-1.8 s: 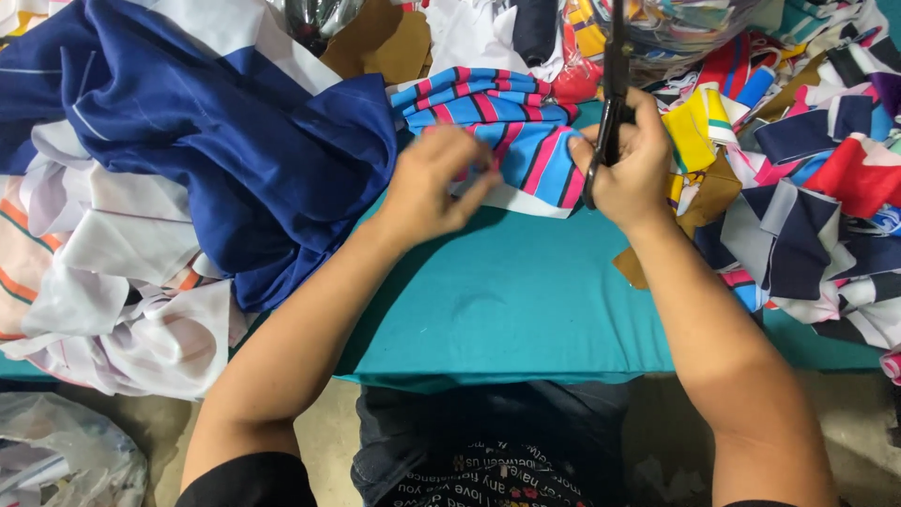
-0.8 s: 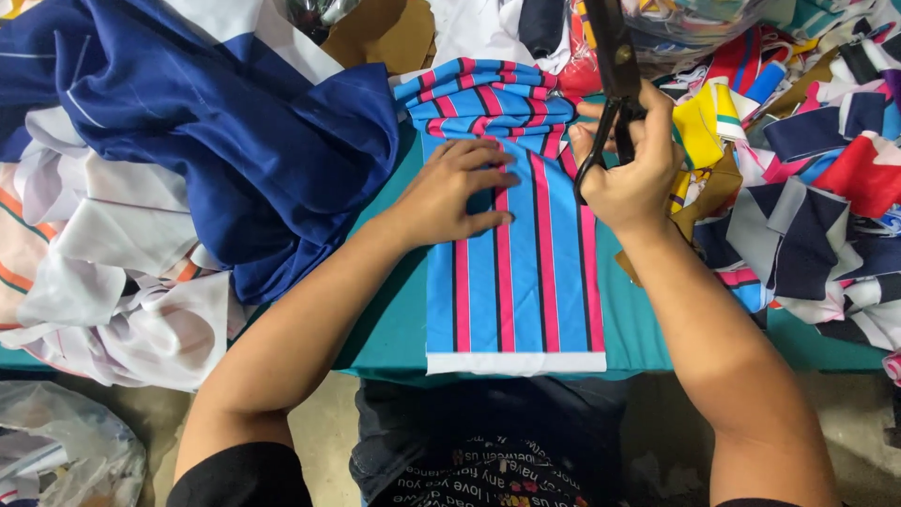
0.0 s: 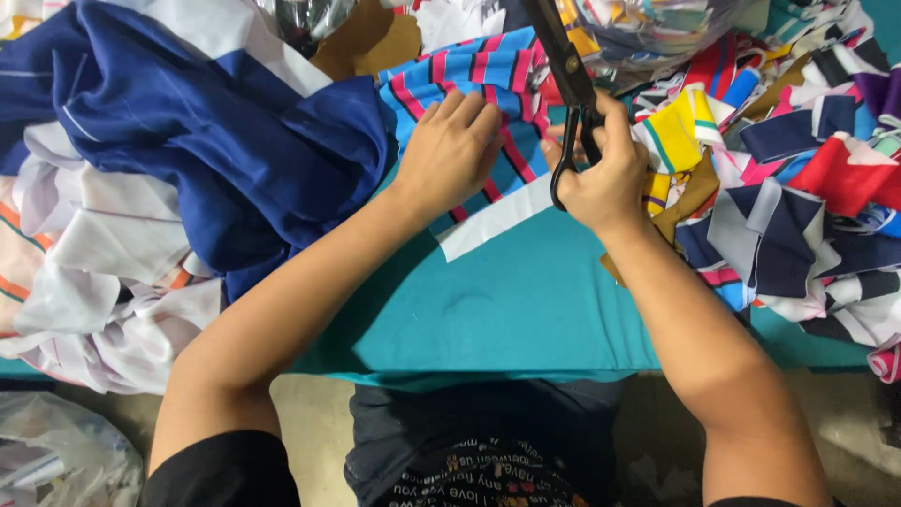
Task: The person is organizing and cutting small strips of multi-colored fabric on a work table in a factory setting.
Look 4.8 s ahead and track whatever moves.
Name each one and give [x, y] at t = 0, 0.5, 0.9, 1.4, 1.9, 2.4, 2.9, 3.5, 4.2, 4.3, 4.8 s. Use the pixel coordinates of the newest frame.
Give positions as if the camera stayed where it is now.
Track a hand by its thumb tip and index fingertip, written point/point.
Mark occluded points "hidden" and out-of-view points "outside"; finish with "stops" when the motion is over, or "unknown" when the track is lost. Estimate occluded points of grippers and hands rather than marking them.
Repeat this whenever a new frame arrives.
large black scissors: [572, 68] [513, 102] [525, 85] [532, 105] [551, 155] [548, 189] [590, 165] [616, 167] [595, 170] [597, 171] [630, 167]
blue and pink striped fabric: [496, 138] [467, 147] [463, 144] [470, 152] [476, 151] [484, 157] [491, 150] [493, 141] [486, 143] [485, 141] [490, 137]
left hand: [496, 135]/[490, 128] [458, 240]/[450, 217] [444, 215]/[427, 203] [470, 228]/[469, 190] [503, 240]/[504, 217] [485, 250]/[506, 238] [514, 226]/[534, 222] [495, 208]/[518, 192] [484, 215]/[516, 192] [493, 210]/[517, 188] [485, 168]/[504, 154]
right hand: [544, 138]/[581, 91] [504, 173]/[524, 137] [512, 154]/[542, 121] [515, 190]/[545, 147] [531, 232]/[554, 201] [534, 259]/[561, 221] [567, 233]/[598, 200] [586, 229]/[629, 201] [581, 240]/[615, 207] [585, 240]/[619, 207] [586, 263]/[601, 222]

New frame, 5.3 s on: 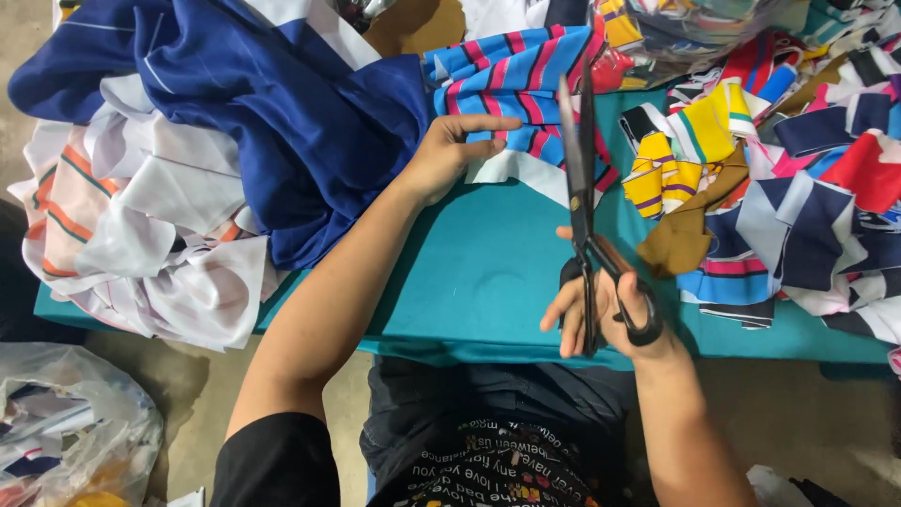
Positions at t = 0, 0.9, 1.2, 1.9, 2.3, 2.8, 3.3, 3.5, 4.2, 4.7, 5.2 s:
large black scissors: [581, 211] [532, 263] [531, 258] [533, 252] [534, 249] [534, 245] stops
left hand: [505, 142]/[519, 117] [506, 139]/[508, 91] [508, 143]/[512, 93] [512, 154]/[518, 94] [513, 158]/[515, 88] [516, 162]/[519, 88] [518, 165]/[522, 92] stops
right hand: [632, 278]/[553, 234] [577, 341]/[524, 288] [570, 340]/[521, 282] [547, 338]/[517, 286] [538, 328]/[519, 280] [531, 321]/[520, 273] stops

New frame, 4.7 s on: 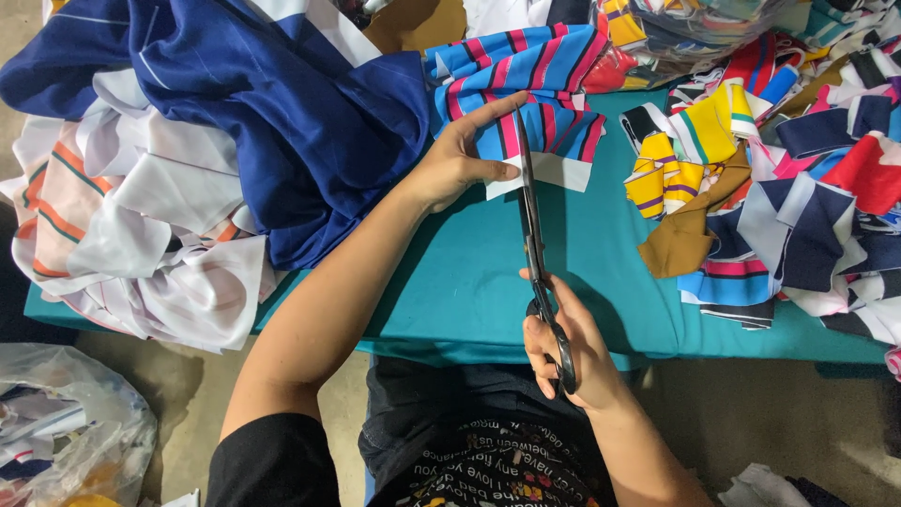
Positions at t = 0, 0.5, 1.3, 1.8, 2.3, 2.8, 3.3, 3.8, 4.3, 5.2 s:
left hand: [519, 172]/[525, 96] [519, 171]/[525, 97] [519, 158]/[524, 93] [510, 142]/[513, 88] [518, 164]/[521, 90] [520, 171]/[521, 90] [509, 130]/[516, 86] [517, 162]/[516, 85] [510, 141]/[513, 85] [514, 158]/[513, 83]

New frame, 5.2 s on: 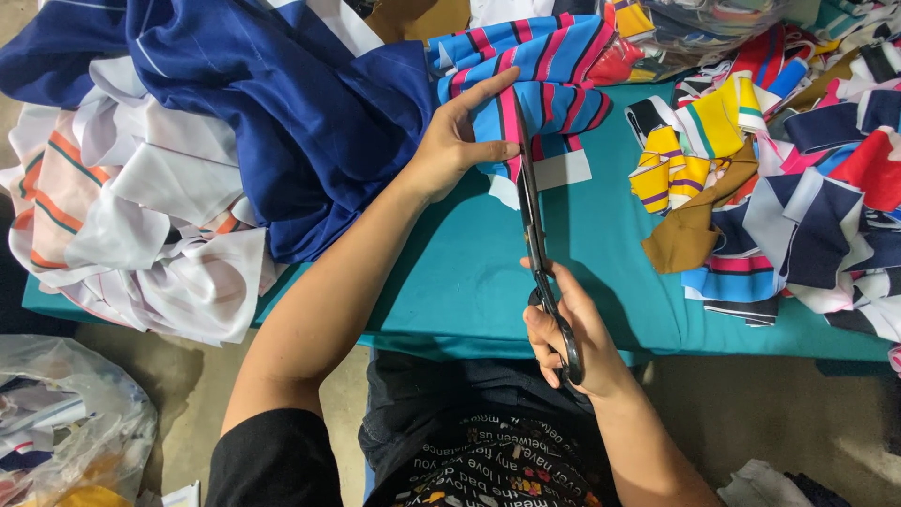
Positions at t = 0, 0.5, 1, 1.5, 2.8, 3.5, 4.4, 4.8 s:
left hand: [517, 151]/[517, 74] [517, 148]/[516, 73] [517, 156]/[516, 73] [515, 153]/[516, 74] [507, 135]/[507, 71] [515, 151]/[508, 61] stops
right hand: [525, 312]/[519, 263] [528, 312]/[520, 263] [529, 310]/[519, 264] [524, 309]/[518, 268] [544, 317]/[516, 256] [543, 307]/[526, 245] [535, 312]/[528, 244] [538, 313]/[528, 246]

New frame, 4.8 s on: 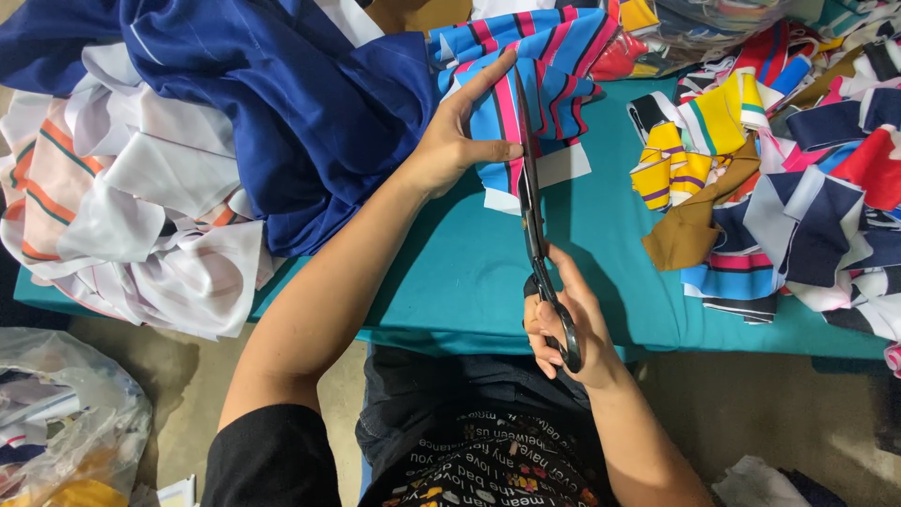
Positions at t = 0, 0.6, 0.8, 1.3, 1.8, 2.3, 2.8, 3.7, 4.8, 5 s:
left hand: [522, 149]/[515, 53] [516, 141]/[513, 59] [500, 113]/[506, 58] [515, 147]/[516, 62] [514, 152]/[515, 58] [498, 106]/[506, 58] [509, 146]/[516, 66] [495, 92]/[505, 61] [507, 127]/[509, 65] [508, 137]/[512, 64]

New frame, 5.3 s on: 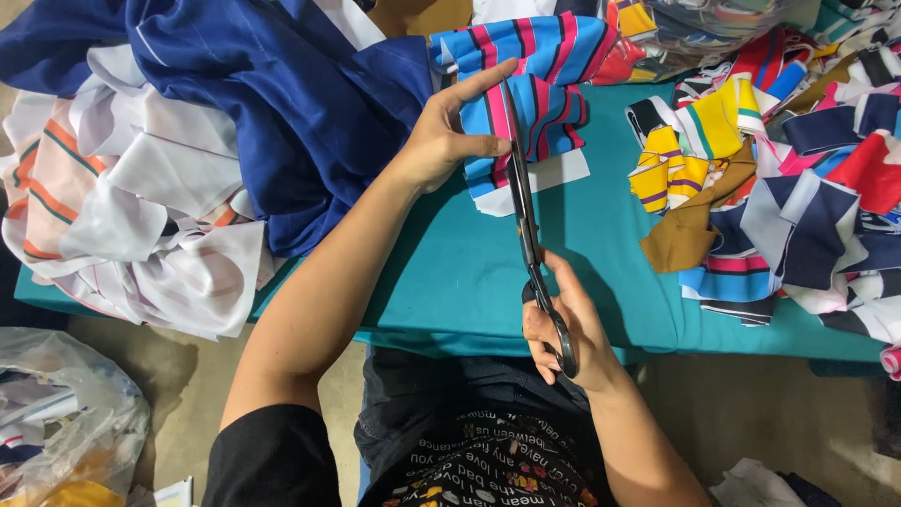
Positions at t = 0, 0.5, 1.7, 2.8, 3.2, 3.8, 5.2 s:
left hand: [511, 147]/[514, 64] [513, 148]/[517, 66] [511, 126]/[515, 64] [514, 143]/[511, 60] [513, 141]/[510, 57] [507, 125]/[509, 59] [515, 148]/[514, 62]

